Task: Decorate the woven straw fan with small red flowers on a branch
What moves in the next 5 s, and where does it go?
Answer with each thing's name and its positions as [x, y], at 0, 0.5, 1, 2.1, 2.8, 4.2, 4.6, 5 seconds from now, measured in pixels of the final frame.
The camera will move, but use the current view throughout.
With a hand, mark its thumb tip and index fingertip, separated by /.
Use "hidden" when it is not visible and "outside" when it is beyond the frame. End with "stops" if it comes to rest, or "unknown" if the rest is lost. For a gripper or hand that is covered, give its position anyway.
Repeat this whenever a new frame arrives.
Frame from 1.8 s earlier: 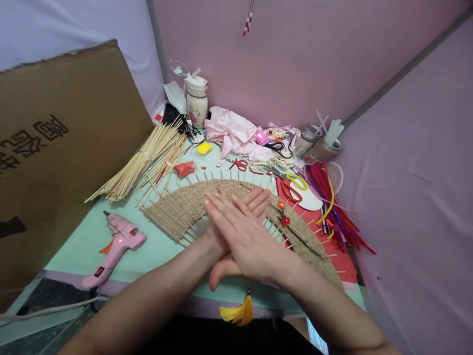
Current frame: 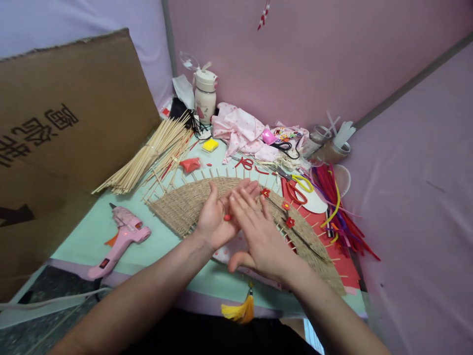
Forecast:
small red clay ball: [227, 217] hidden hidden hidden hidden [246, 194] stops
right hand: [225, 280]/[229, 199] [212, 281]/[215, 208] [223, 275]/[220, 203] [228, 235]/[228, 205] [242, 216]/[236, 213] [251, 198]/[243, 192] [247, 194]/[248, 196] [246, 193]/[246, 196]

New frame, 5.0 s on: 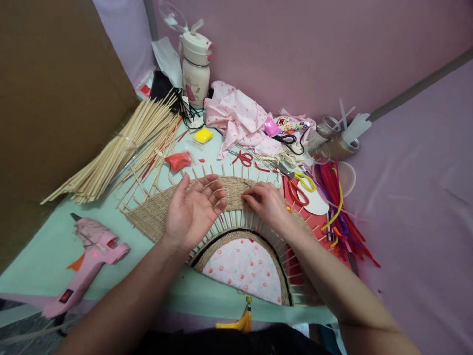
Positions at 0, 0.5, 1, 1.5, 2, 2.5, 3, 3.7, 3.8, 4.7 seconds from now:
red clay packet: [178, 161] [178, 161] [178, 161] [178, 161] [178, 161] [178, 161] [179, 159] [180, 157] [177, 158] [200, 171]
left hand: [189, 173]/[213, 177] [190, 174]/[213, 178] [193, 175]/[213, 178] [193, 175]/[213, 179] [194, 175]/[214, 179] [193, 174]/[212, 178] [188, 164]/[184, 158] [185, 164]/[177, 149] [184, 165]/[177, 150] [199, 173]/[205, 166]
right hand: [245, 196]/[244, 199] [245, 195]/[243, 198] [251, 201]/[245, 192] [241, 214]/[243, 195] [243, 215]/[245, 195] [243, 214]/[243, 195] [243, 215]/[242, 198] [199, 148]/[195, 148] [197, 143]/[194, 145] [211, 165]/[210, 165]

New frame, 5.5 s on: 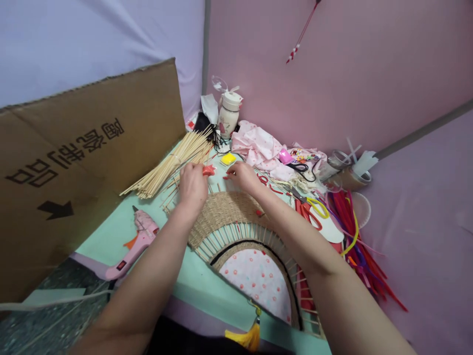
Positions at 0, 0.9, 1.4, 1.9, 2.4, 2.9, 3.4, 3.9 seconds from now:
small red clay ball: hidden [252, 191] [259, 208] [260, 215] [263, 206] [230, 203] [224, 196] [235, 198]
left hand: [204, 174]/[205, 169] [253, 194]/[251, 190] [258, 204]/[257, 209] [262, 213]/[256, 211] [266, 206]/[259, 202] [233, 194]/[232, 202] [224, 194]/[225, 189] [233, 198]/[236, 189]
right hand: [229, 175]/[228, 176] [260, 198]/[251, 191] [267, 209]/[259, 206] [261, 216]/[257, 214] [271, 201]/[269, 204] [235, 175]/[233, 176] [233, 174]/[228, 174] [242, 181]/[236, 175]

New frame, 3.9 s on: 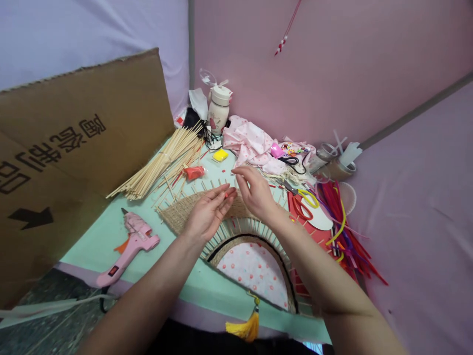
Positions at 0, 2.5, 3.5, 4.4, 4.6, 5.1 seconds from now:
small red clay ball: [228, 194] hidden hidden [233, 222] [234, 223] hidden
left hand: [226, 194]/[229, 185] [223, 196]/[249, 195] [222, 193]/[254, 194] [220, 191]/[252, 190] stops
right hand: [235, 177]/[229, 171] [225, 291]/[224, 216] [249, 286]/[243, 209] [246, 280]/[245, 206] [238, 290]/[234, 217] [246, 233]/[237, 228]

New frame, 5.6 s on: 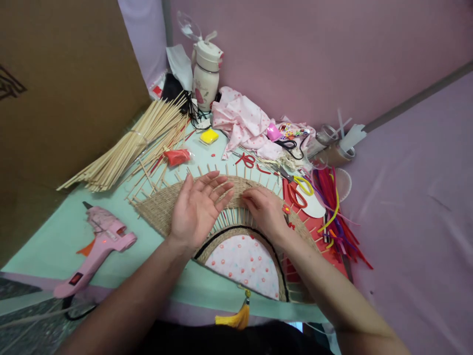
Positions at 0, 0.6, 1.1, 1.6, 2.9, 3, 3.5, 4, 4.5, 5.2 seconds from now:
left hand: [191, 172]/[217, 174] [191, 173]/[215, 175] [194, 174]/[216, 176] [194, 174]/[215, 177] [194, 174]/[215, 177] [195, 174]/[216, 177] [194, 174]/[215, 178] [194, 175]/[215, 177] [198, 175]/[217, 179] [186, 162]/[182, 160]
right hand: [246, 197]/[241, 199] [245, 199]/[239, 190] [249, 201]/[241, 194] [254, 203]/[244, 193] [262, 204]/[252, 191] [261, 204]/[252, 191] [254, 208]/[247, 193] [249, 213]/[242, 198] [275, 200]/[268, 179] [212, 151]/[206, 151]

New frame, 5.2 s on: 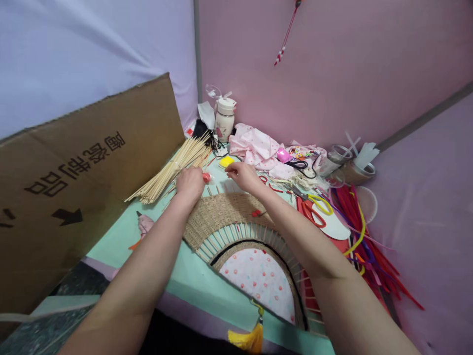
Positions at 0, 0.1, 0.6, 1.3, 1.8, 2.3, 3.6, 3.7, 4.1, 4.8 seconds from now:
red clay packet: [206, 177] [207, 174] [220, 173] [224, 179] [221, 177] [209, 173] stops
small red clay piece: hidden hidden hidden hidden hidden [233, 172] [219, 185] [221, 182] [237, 194] [248, 202]
left hand: [208, 182]/[205, 180] [212, 178]/[210, 176] [223, 178]/[224, 170] [223, 179]/[227, 176] [222, 179]/[226, 175] [213, 175]/[212, 166] [219, 181]/[216, 177] [221, 182]/[219, 179] [237, 192]/[234, 189] [251, 195]/[248, 199]
right hand: [228, 173]/[224, 173] [226, 172]/[222, 172] [233, 172]/[231, 170] [228, 180]/[230, 178] [226, 178]/[229, 181] [232, 175]/[234, 173] [226, 175]/[227, 178] [225, 181]/[225, 184] [240, 190]/[235, 192] [262, 192]/[256, 191]

